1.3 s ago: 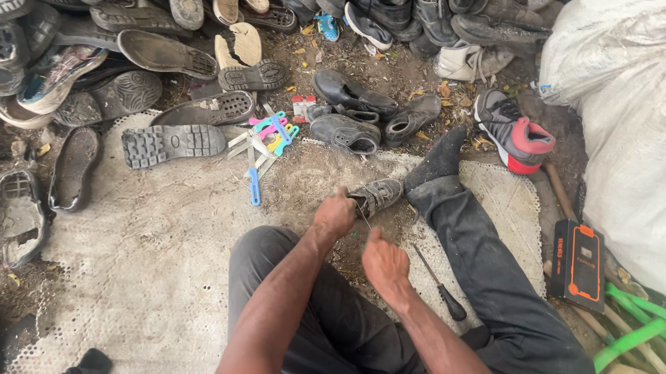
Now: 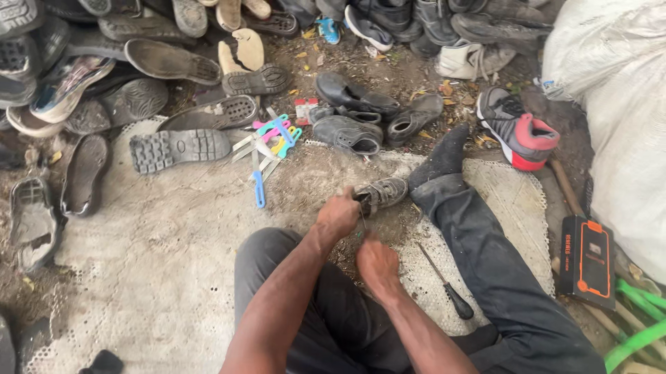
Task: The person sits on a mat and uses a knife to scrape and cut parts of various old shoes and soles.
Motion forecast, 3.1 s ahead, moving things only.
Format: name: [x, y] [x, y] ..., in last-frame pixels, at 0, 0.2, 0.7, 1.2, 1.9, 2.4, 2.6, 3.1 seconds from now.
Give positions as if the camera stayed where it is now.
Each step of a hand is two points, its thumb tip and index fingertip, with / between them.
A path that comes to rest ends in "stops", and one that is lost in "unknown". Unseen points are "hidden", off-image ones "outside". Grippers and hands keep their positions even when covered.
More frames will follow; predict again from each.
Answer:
small grey lace-up sneaker: [377, 195] [376, 193] [377, 198] [391, 195] stops
knife with yellow handle: [365, 228] [369, 224] [367, 241] [371, 238] [377, 235] [375, 248] [369, 245] [366, 257]
left hand: [353, 217]/[349, 214] [351, 215]/[347, 211] [354, 217]/[350, 217] [394, 213]/[376, 188] [396, 217]/[376, 198] [393, 215]/[374, 198] stops
right hand: [369, 242]/[373, 240] [374, 236]/[374, 234] [376, 257]/[377, 249] [397, 265]/[397, 251] [380, 244]/[382, 245] [373, 256]/[370, 262] [365, 253]/[366, 257] [366, 264]/[363, 268]

